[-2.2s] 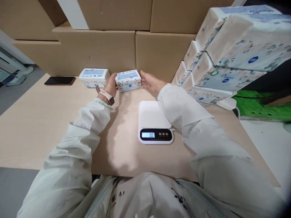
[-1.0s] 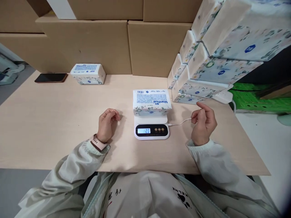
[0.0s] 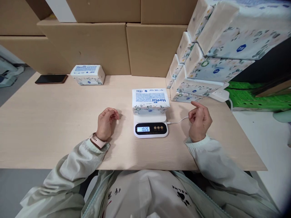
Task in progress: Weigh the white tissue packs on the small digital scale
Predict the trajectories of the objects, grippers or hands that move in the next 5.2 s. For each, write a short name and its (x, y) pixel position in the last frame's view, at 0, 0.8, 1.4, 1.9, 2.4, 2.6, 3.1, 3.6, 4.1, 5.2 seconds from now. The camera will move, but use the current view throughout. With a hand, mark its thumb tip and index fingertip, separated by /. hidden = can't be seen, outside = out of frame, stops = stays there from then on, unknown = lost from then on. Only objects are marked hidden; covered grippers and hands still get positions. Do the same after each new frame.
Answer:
white floral tissue pack: (151, 101) (151, 101) (219, 122) (220, 134) stops
white floral tissue pack: (88, 74) (88, 74) (88, 74) (88, 74) (93, 75) (107, 80) (148, 96) (153, 103) stops
left hand: (115, 111)/(116, 114) (111, 108)/(116, 112) (190, 142)/(194, 118) (116, 69)/(110, 54) (90, 68)/(90, 68) (100, 80)/(101, 75) (128, 102)/(140, 93) (112, 107)/(117, 104) (107, 106)/(114, 107) (106, 108)/(113, 109)
right hand: (201, 107)/(191, 103) (198, 108)/(185, 104) (246, 130)/(242, 120) (267, 125)/(269, 108) (120, 77)/(123, 82) (115, 75)/(118, 80) (164, 87)/(153, 92) (193, 141)/(190, 122) (179, 130)/(177, 117) (183, 130)/(179, 116)

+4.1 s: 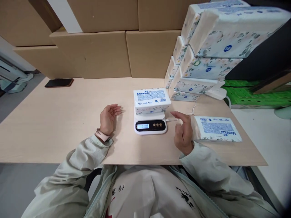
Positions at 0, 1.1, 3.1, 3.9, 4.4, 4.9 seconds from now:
white floral tissue pack: (216, 129) (216, 129) (216, 129) (216, 129) (209, 105) (154, 99)
white floral tissue pack: (151, 101) (151, 101) (108, 80) (93, 79) stops
left hand: (109, 105)/(116, 106) (108, 107)/(115, 108) (103, 80)/(101, 72) (167, 105)/(170, 96) (197, 117)/(198, 99) (132, 98)/(141, 96)

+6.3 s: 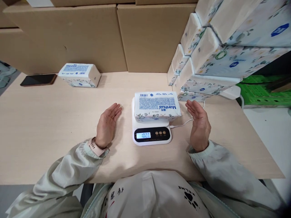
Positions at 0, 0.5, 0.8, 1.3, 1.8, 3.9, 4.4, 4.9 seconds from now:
white floral tissue pack: (157, 106) (157, 106) (157, 106) (157, 106) (157, 106) (103, 74) stops
white floral tissue pack: (259, 19) (259, 19) (259, 19) (259, 19) (259, 19) (259, 19) (215, 46) (167, 75)
left hand: (107, 108)/(117, 105) (107, 108)/(117, 105) (107, 108)/(117, 105) (108, 108)/(117, 105) (107, 108)/(117, 105) (114, 81)/(110, 71) unknown
right hand: (201, 117)/(193, 102) (203, 116)/(193, 102) (203, 115)/(192, 102) (203, 117)/(191, 103) (204, 116)/(191, 104) (111, 88)/(109, 81) unknown

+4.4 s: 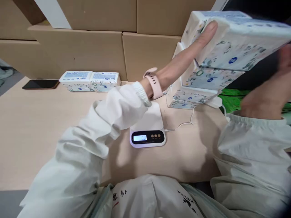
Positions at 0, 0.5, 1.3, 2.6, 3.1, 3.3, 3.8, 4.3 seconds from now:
white floral tissue pack: (194, 67) (164, 84) (150, 111) stops

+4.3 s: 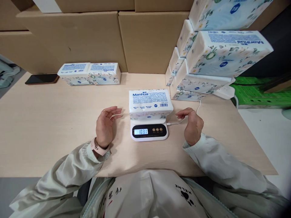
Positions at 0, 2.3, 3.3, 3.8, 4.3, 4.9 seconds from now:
white floral tissue pack: (228, 53) (213, 41) (148, 100) stops
right hand: (193, 112)/(175, 116) (250, 71)/(264, 25) (193, 106)/(185, 100) (197, 106)/(187, 100) (193, 108)/(189, 99) (188, 108)/(188, 100)

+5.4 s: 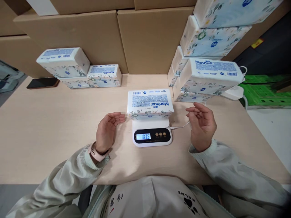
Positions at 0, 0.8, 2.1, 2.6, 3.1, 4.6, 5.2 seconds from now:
white floral tissue pack: (211, 76) (211, 76) (211, 76) (211, 73) (151, 101) stops
left hand: (108, 113)/(120, 114) (107, 114)/(119, 112) (125, 55)/(126, 51) (190, 59)/(205, 64) (118, 113)/(129, 101) (103, 114)/(115, 109) (103, 114)/(116, 110)
right hand: (190, 112)/(194, 104) (185, 116)/(180, 106) (151, 72)/(142, 63) (242, 82)/(219, 69) (178, 112)/(175, 95) (192, 118)/(187, 103) (191, 119)/(186, 103)

